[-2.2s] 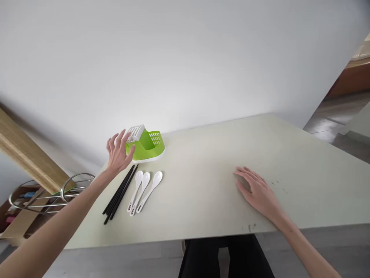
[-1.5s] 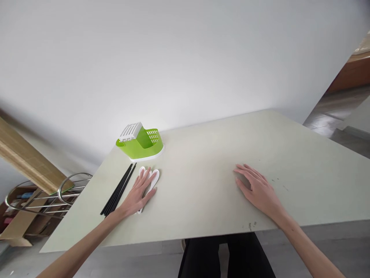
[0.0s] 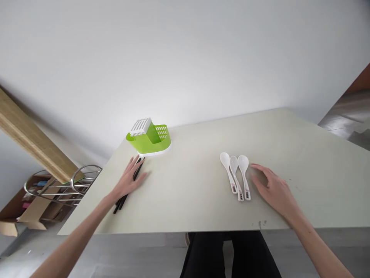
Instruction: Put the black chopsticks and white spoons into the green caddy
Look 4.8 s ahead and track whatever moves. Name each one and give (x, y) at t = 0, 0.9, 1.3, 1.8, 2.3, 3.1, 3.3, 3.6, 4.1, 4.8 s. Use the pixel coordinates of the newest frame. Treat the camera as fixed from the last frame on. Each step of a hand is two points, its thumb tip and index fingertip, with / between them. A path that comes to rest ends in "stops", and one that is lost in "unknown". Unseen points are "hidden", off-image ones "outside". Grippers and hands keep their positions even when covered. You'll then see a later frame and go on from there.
green utensil caddy: (150, 139) (150, 139) (150, 139) (150, 139) (156, 138) (204, 133) stops
pair of black chopsticks: (132, 185) (208, 186) (200, 187) (195, 187) stops
left hand: (147, 173)/(145, 160) (213, 181)/(209, 166) (202, 181)/(200, 166) (146, 137)/(140, 124) (146, 137)/(141, 126) (204, 132)/(196, 116) (207, 131)/(201, 115) (204, 131)/(199, 116) (164, 148)/(165, 149) (166, 151)/(169, 152)
right hand: (254, 175)/(251, 167) (254, 176)/(250, 169) (255, 176)/(250, 169) (255, 175)/(249, 168) (253, 175)/(248, 167) (255, 173)/(248, 167) (254, 173)/(248, 167) (254, 173)/(248, 167) (254, 173)/(247, 167) (197, 179)/(197, 177)

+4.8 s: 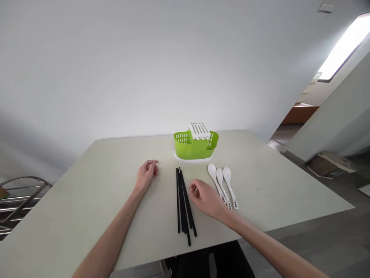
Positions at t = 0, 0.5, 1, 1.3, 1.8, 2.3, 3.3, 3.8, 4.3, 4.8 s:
pair of black chopsticks: (188, 202) (189, 202) (193, 198) (195, 194) (173, 185) (174, 189) (187, 206) (210, 208) (236, 215) (234, 201)
left hand: (157, 162)/(159, 163) (158, 163)/(160, 163) (159, 164)/(161, 164) (160, 166)/(162, 166) (170, 169)/(177, 173) (168, 166)/(176, 171) (175, 176)/(183, 182) (201, 179)/(199, 184) (224, 182)/(215, 190) (222, 171)/(212, 183)
right hand: (192, 192)/(191, 190) (187, 191)/(189, 190) (189, 190)/(189, 191) (191, 187)/(191, 186) (171, 182)/(174, 188) (172, 192)/(176, 197) (177, 204)/(189, 212) (204, 207)/(212, 219) (232, 218)/(236, 228) (228, 200)/(247, 212)

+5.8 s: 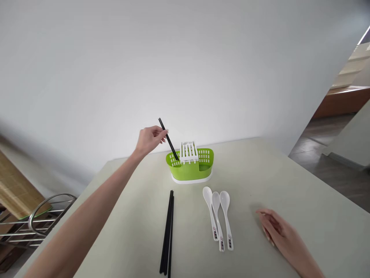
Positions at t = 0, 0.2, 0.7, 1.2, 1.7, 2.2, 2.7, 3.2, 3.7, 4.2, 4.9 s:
pair of black chopsticks: (169, 141) (178, 148) (179, 147) (181, 149) stops
pair of black chopsticks: (166, 233) (166, 233) (166, 233) (166, 233) (168, 232) (158, 232) (153, 229) (148, 206) (169, 213) (171, 220) (171, 215)
left hand: (170, 130)/(165, 137) (182, 141)/(176, 146) (182, 142)/(179, 143) (168, 195)/(165, 197) (169, 220)/(163, 223) (158, 218)/(155, 222) (156, 219)/(153, 222) (151, 206)/(150, 211) (166, 207)/(170, 207) (174, 221)/(176, 225) (166, 211)/(167, 215)
right hand: (259, 215)/(255, 215) (256, 216)/(256, 217) (255, 217)/(255, 217) (257, 217)/(257, 217) (259, 218)/(260, 218) (260, 219)/(260, 218) (261, 219)/(261, 219) (261, 220)/(262, 219) (196, 240)/(191, 229) (191, 241)/(183, 241) (199, 238)/(191, 227)

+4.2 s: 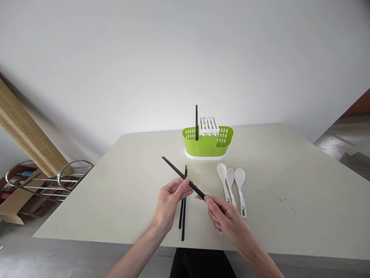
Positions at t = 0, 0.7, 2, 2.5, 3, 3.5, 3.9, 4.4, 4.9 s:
pair of black chopsticks: (186, 180) (187, 175) (194, 121) stops
pair of black chopsticks: (183, 203) (183, 203) (183, 203) (183, 203) (183, 203) (183, 203) (182, 201) (172, 181) (186, 170)
left hand: (190, 180)/(190, 186) (183, 170)/(182, 175) (195, 121)/(190, 123) (194, 121)/(190, 123) (194, 123)/(191, 124) (174, 135)/(173, 138) (186, 193)/(180, 193) (171, 188)/(174, 192) (189, 164)/(188, 167)
right hand: (206, 197)/(196, 201) (215, 196)/(204, 190) (275, 192)/(272, 187) (274, 192)/(271, 188) (272, 193)/(270, 190) (272, 193)/(270, 190) (274, 194)/(270, 191) (274, 194)/(271, 192) (219, 198)/(211, 190)

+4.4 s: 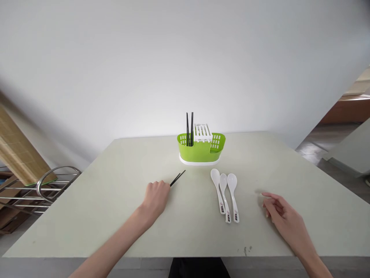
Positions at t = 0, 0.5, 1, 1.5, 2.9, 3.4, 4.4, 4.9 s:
pair of black chopsticks: (167, 188) (183, 176) (181, 181) (181, 184) (180, 181) (179, 183) (179, 164) (175, 114)
left hand: (166, 195)/(169, 200) (185, 170)/(184, 174) (182, 177)/(182, 180) (178, 175)/(178, 178) (176, 175)/(177, 176) (176, 177)/(177, 178) (172, 155)/(172, 156) (176, 109)/(171, 112)
right hand: (265, 199)/(262, 197) (214, 204)/(206, 197) (198, 207)/(187, 213) (203, 213)/(191, 217) (208, 202)/(198, 212) (204, 209)/(194, 219) (225, 224)/(215, 217) (271, 200)/(261, 196)

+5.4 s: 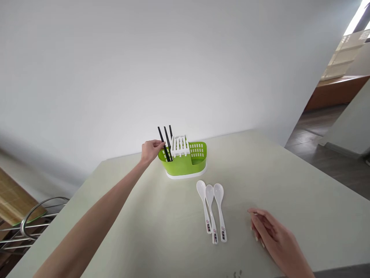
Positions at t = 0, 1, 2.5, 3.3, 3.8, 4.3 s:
white spoon: (221, 211) (221, 211) (187, 156) (155, 152) (157, 156) (158, 159)
left hand: (166, 144)/(163, 145) (149, 145)/(149, 148) (141, 188)/(143, 191) (141, 190)/(145, 194) stops
right hand: (253, 217)/(247, 214) (253, 218)/(248, 217) (186, 133)/(192, 138) (149, 144)/(157, 143) (152, 155)/(153, 154) (150, 155)/(152, 151)

